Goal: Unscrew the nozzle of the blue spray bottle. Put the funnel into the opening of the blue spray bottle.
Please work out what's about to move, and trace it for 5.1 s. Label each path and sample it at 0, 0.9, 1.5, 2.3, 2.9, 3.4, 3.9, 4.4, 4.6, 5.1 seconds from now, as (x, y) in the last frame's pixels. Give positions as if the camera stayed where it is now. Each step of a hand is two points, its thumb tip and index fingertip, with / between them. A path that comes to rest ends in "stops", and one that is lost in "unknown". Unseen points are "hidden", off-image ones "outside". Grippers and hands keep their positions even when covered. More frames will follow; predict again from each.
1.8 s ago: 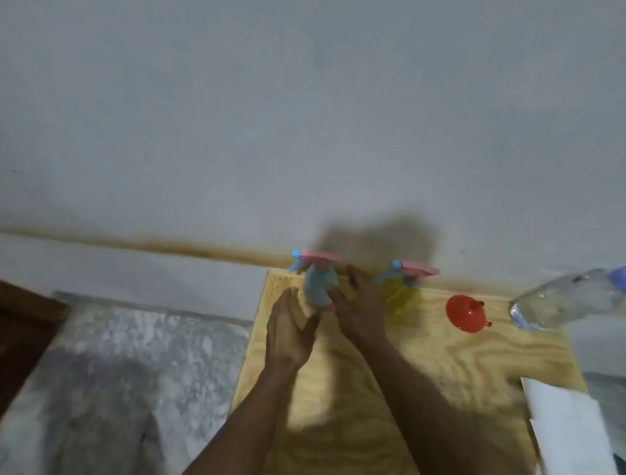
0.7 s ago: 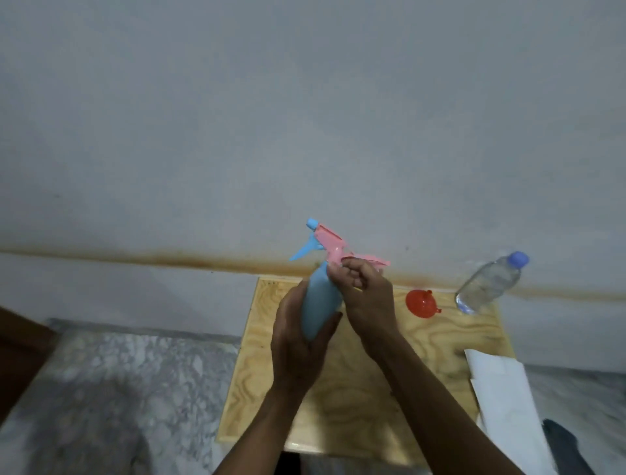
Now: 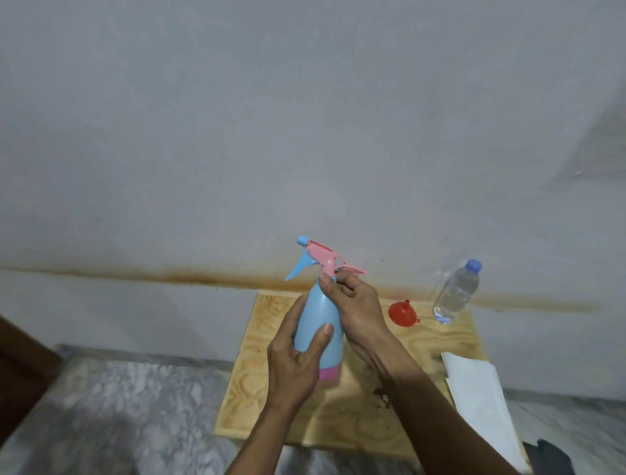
blue spray bottle: (320, 330) (279, 303) (281, 300) (262, 329) (272, 345) (286, 360) (295, 368) stops
pink and blue spray nozzle: (319, 256) (296, 233) (300, 232) (336, 210) (328, 348) (326, 357) stops
red funnel: (403, 313) (403, 313) (403, 313) (403, 313) (403, 313) (403, 313) (403, 313) (395, 311) (393, 319) (374, 327)
left hand: (327, 324)/(306, 296) (279, 297)/(268, 272) (284, 292)/(270, 269) (268, 328)/(248, 297) (284, 352)/(261, 326) (294, 373)/(279, 345) (304, 377)/(288, 354) (309, 383)/(293, 356) stops
right hand: (320, 277)/(317, 281) (282, 253)/(284, 254) (291, 243)/(283, 249) (325, 227)/(321, 229) (315, 362)/(330, 356) (316, 372)/(328, 364) (348, 352)/(358, 340) (393, 321)/(399, 304) (388, 326)/(399, 307) (358, 328)/(378, 307)

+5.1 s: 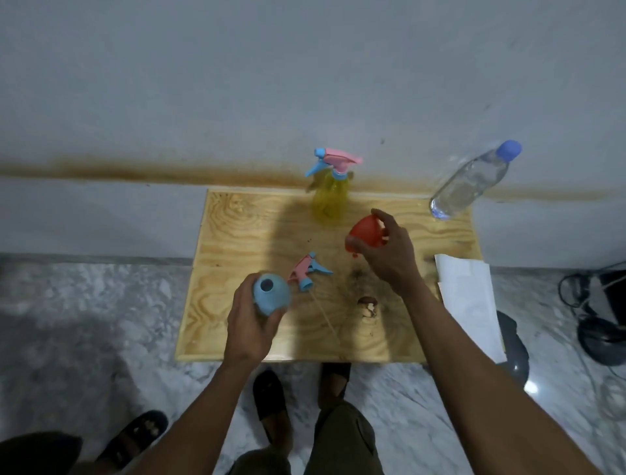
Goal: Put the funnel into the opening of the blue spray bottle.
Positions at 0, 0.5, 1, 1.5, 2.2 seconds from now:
blue spray bottle: (271, 294) (268, 297) (262, 307) (268, 306) (279, 298)
red funnel: (366, 234) (275, 258) (264, 280) stops
left hand: (283, 308)/(262, 278) (283, 311)/(255, 276) (277, 305)/(260, 283) (282, 313)/(257, 284) (284, 328)/(267, 312)
right hand: (348, 240)/(373, 210) (262, 287)/(291, 256) (252, 314)/(282, 263) (281, 315)/(302, 266) (398, 273)/(401, 255)

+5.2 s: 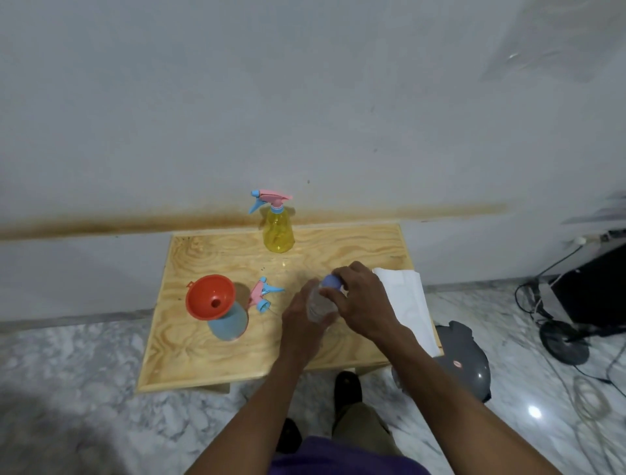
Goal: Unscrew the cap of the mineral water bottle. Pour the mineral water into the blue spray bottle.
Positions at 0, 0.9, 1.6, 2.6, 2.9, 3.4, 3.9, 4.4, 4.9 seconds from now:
clear mineral water bottle: (320, 303) (321, 305) (321, 305) (328, 301) (331, 300) (331, 300) (329, 301) (322, 298) (284, 290)
blue bottle cap: (331, 283) (331, 284) (332, 284) (376, 266) (365, 306) (361, 315) (365, 314) (365, 314) hidden
left hand: (338, 313)/(313, 284) (342, 309)/(318, 282) (341, 313)/(319, 283) (344, 312)/(320, 286) (347, 309)/(325, 286) (343, 311)/(320, 286) (343, 312)/(321, 288) (251, 300)/(204, 290) (231, 305)/(183, 282)
right hand: (323, 285)/(332, 275) (325, 290)/(330, 276) (322, 292)/(329, 272) (369, 275)/(375, 258) (361, 310)/(363, 298) (362, 318)/(361, 310) (325, 322)/(327, 289) (303, 315)/(320, 288) (273, 314)/(282, 278)

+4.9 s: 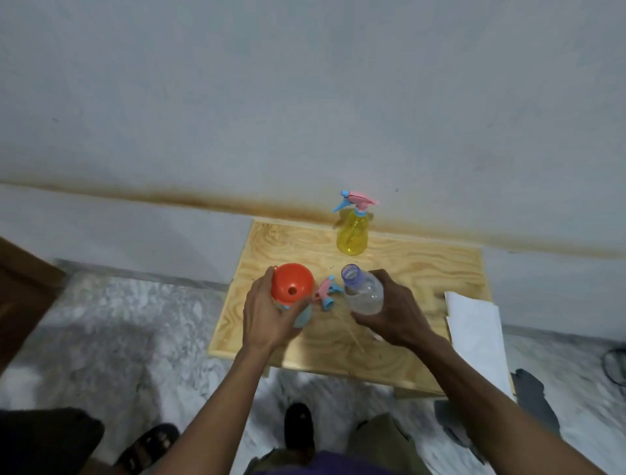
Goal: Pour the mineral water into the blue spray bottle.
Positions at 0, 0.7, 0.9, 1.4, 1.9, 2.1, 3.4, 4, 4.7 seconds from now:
red funnel: (291, 283) (290, 284) (290, 283) (290, 283) (291, 282) (292, 282) (292, 282) (292, 283) (332, 281)
clear mineral water bottle: (364, 293) (345, 291) (343, 290) (345, 291) (345, 291) (345, 290) (411, 296) (420, 303) (420, 303)
left hand: (311, 296)/(270, 264) (308, 298)/(282, 265) (307, 298)/(280, 263) (306, 297)/(275, 259) (308, 296)/(274, 258) (306, 297)/(274, 258) (306, 299)/(276, 260) (306, 299)/(275, 258) (345, 308)/(312, 253)
right hand: (350, 314)/(363, 281) (345, 312)/(347, 272) (345, 312)/(347, 271) (347, 311)/(347, 270) (348, 311)/(348, 269) (349, 312)/(349, 271) (392, 299)/(423, 289) (398, 309)/(430, 300) (399, 312)/(440, 298)

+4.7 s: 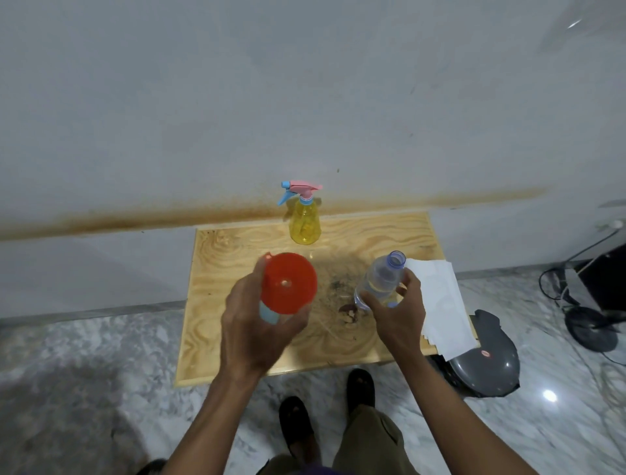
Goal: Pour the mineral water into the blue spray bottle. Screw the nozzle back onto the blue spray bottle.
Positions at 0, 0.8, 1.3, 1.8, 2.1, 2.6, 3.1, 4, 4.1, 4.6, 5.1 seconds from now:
blue spray bottle: (269, 312) (269, 312) (269, 312) (258, 312) (257, 309) (258, 296) (273, 280) (280, 259) (279, 257) (277, 251) (279, 248)
pink and blue spray nozzle: (290, 291) (290, 291) (290, 291) (288, 286) (289, 280) (312, 170) (303, 146) (288, 177) (288, 174) (296, 168) (288, 169)
red funnel: (289, 282) (343, 301) (336, 307) stops
left hand: (307, 309)/(261, 258) (346, 315)/(352, 281) (275, 337)/(255, 341) (274, 318)/(244, 294) (270, 313)/(245, 294) (273, 304)/(238, 273) (286, 293)/(249, 252) (284, 257)/(254, 219) (284, 255)/(254, 217) (278, 246)/(254, 208) (277, 240)/(255, 202)
right hand: (362, 294)/(398, 271) (374, 284)/(401, 265) (327, 315)/(333, 307) (281, 299)/(291, 292) (281, 288)/(291, 283) (305, 189)/(303, 184) (302, 178)/(298, 164) (273, 207)/(277, 196) (274, 200)/(273, 194) (276, 194)/(274, 190) (284, 189)/(272, 183)

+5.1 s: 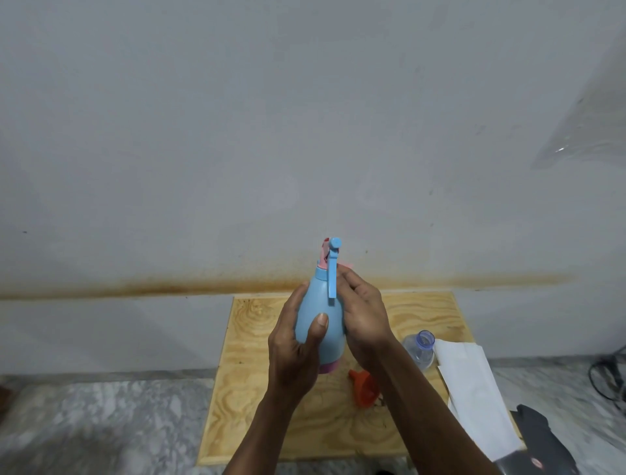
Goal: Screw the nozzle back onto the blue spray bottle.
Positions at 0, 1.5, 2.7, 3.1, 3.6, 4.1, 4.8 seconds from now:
blue spray bottle: (321, 322) (353, 423) (295, 457) (306, 449) (322, 449) (325, 443) (293, 367)
pink and blue spray nozzle: (331, 255) (361, 330) (298, 377) (313, 371) (329, 372) (331, 367) (281, 315)
left hand: (324, 315)/(307, 282) (357, 409)/(335, 369) (283, 436)/(286, 420) (295, 425)/(299, 411) (312, 426)/(314, 414) (318, 421)/(316, 406) (299, 363)/(277, 344)
right hand: (330, 273)/(319, 267) (339, 326)/(334, 337) (293, 363)/(287, 396) (306, 357)/(300, 386) (321, 358)/(316, 388) (322, 357)/(319, 383) (281, 333)/(285, 325)

